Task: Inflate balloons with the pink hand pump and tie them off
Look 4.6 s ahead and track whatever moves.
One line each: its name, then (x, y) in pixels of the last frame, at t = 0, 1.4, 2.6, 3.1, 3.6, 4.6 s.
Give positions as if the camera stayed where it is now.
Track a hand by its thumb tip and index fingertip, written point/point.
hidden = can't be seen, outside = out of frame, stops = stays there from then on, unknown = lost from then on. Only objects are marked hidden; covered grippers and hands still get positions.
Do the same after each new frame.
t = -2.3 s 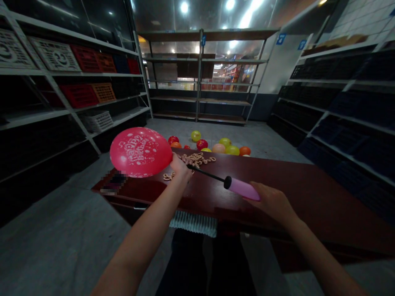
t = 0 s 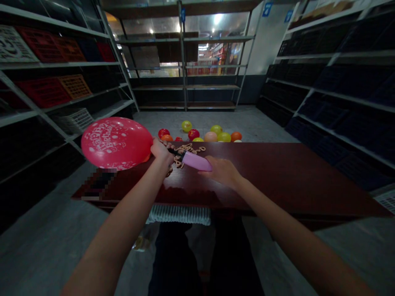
red Happy Birthday balloon: (117, 144) (114, 130) (119, 144) (89, 148) (121, 144) hidden
pink hand pump: (196, 162) (204, 163) (204, 165) (208, 169) (205, 163) (218, 172)
left hand: (160, 137)/(160, 143) (160, 133)/(160, 139) (167, 137)/(170, 144) (145, 137)/(144, 144) (164, 134)/(171, 144) unknown
right hand: (200, 172)/(205, 162) (207, 171)/(211, 161) (207, 174)/(211, 166) (213, 177)/(217, 167) (208, 171)/(214, 165) (221, 178)/(222, 171)

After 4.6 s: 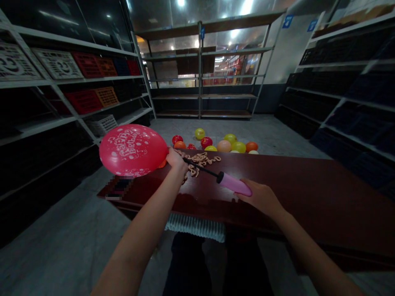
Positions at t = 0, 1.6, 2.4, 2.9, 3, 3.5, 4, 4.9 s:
red Happy Birthday balloon: hidden (140, 157) (162, 128) (192, 130) (199, 131) (221, 132) (215, 131) (233, 128)
pink hand pump: (233, 184) (223, 176) (209, 166) (214, 179) (212, 174) (225, 176) stops
right hand: (236, 192)/(238, 183) (226, 184)/(230, 176) (205, 169)/(206, 158) (206, 185)/(206, 177) (206, 177)/(204, 172) (221, 156)/(214, 147) (221, 152)/(216, 154) (233, 136)/(233, 138)

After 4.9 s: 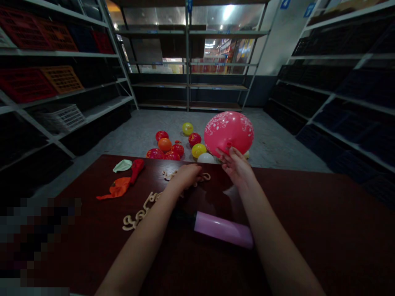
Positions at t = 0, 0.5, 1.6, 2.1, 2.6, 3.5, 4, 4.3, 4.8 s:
red Happy Birthday balloon: (228, 135) (223, 136) (202, 135) (201, 132) (202, 131) (203, 144) (222, 127) (224, 117) (210, 133)
short beige string: hidden (203, 159) (208, 154) (213, 147) (215, 145) (214, 148) (200, 164) (204, 156) (214, 155)
left hand: (201, 178)/(200, 176) (203, 160)/(209, 161) (206, 152)/(211, 146) (208, 160)/(214, 148) (210, 149)/(212, 149) (215, 150)/(215, 151) (201, 139)/(205, 138) (206, 142)/(209, 140) (213, 142)/(212, 147)
right hand: (228, 147)/(228, 148) (222, 146)/(224, 148) (201, 154)/(200, 155) (202, 158)/(202, 153) (206, 149)/(204, 149) (218, 144)/(209, 146) (203, 156)/(200, 154) (200, 161)/(204, 151) (221, 147)/(219, 150)

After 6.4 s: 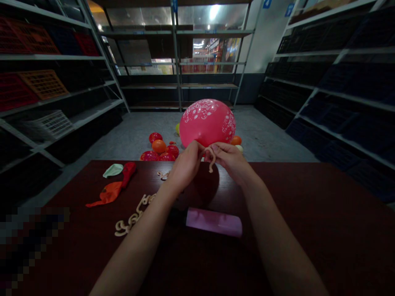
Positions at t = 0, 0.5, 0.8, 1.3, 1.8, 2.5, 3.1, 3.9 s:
red Happy Birthday balloon: (207, 124) (205, 139) (207, 141) (198, 141) (196, 142) (187, 137) (191, 140) (186, 135)
short beige string: (212, 157) (207, 157) (205, 155) (204, 157) (198, 142) (206, 141) (203, 143) (199, 149)
left hand: (203, 153)/(203, 153) (204, 147)/(202, 151) (206, 147)/(202, 150) (206, 147)/(204, 148) (195, 140)/(189, 140) (201, 150)/(203, 150) (195, 146)/(198, 142) (196, 149)/(198, 152)
right hand: (210, 145)/(207, 153) (206, 160)/(204, 161) (204, 153)/(206, 159) (196, 153)/(199, 154) (195, 152)/(197, 155) (204, 149)/(200, 148) (206, 147)/(203, 149) (203, 149)/(198, 151)

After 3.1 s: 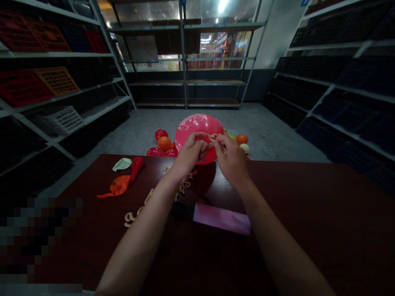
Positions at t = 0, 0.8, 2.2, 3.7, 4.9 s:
red Happy Birthday balloon: (200, 136) (195, 130) (197, 134) (203, 130) (200, 123)
short beige string: (212, 139) (208, 144) (206, 144) (207, 143) (210, 142)
left hand: (204, 141)/(207, 137) (205, 144)/(207, 147) (206, 143)/(206, 147) (204, 141)/(205, 142) (209, 146)/(209, 141)
right hand: (216, 143)/(212, 144) (212, 145)/(207, 146) (209, 146)/(205, 150) (211, 146)/(207, 148) (213, 145)/(209, 147)

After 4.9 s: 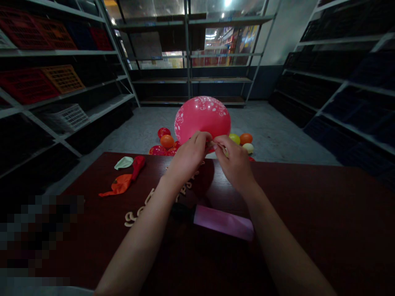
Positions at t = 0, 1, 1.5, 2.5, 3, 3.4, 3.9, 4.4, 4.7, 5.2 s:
red Happy Birthday balloon: (202, 123) (214, 130) (216, 128) (207, 127) (212, 132) (206, 130) (210, 115) (232, 124) (215, 134) hidden
pink hand pump: (219, 221) (219, 221) (219, 221) (219, 221) (219, 221) (219, 221) (219, 221) (219, 221) (219, 221) (206, 219)
short beige string: (212, 143) (203, 141) (195, 144) (191, 146) (197, 144) (192, 145) (200, 139) (217, 141) hidden hidden
orange uninflated balloon: (120, 184) (120, 184) (120, 184) (120, 184) (120, 184) (120, 184) (120, 184) (120, 184) (120, 184) (113, 189)
left hand: (211, 147)/(211, 142) (202, 129)/(208, 136) (187, 123)/(196, 130) (179, 123)/(187, 134) (193, 125)/(199, 133) (178, 121)/(185, 136) (190, 122)/(197, 135) (216, 141)/(220, 133) (197, 150)/(201, 146) (120, 190)/(118, 181)
right hand: (215, 146)/(211, 148) (209, 147)/(206, 154) (204, 153)/(200, 161) (203, 155)/(200, 165) (208, 150)/(205, 157) (205, 155)/(202, 163) (210, 148)/(206, 150) (226, 142)/(220, 139) (218, 155)/(212, 156) (210, 226)/(212, 205)

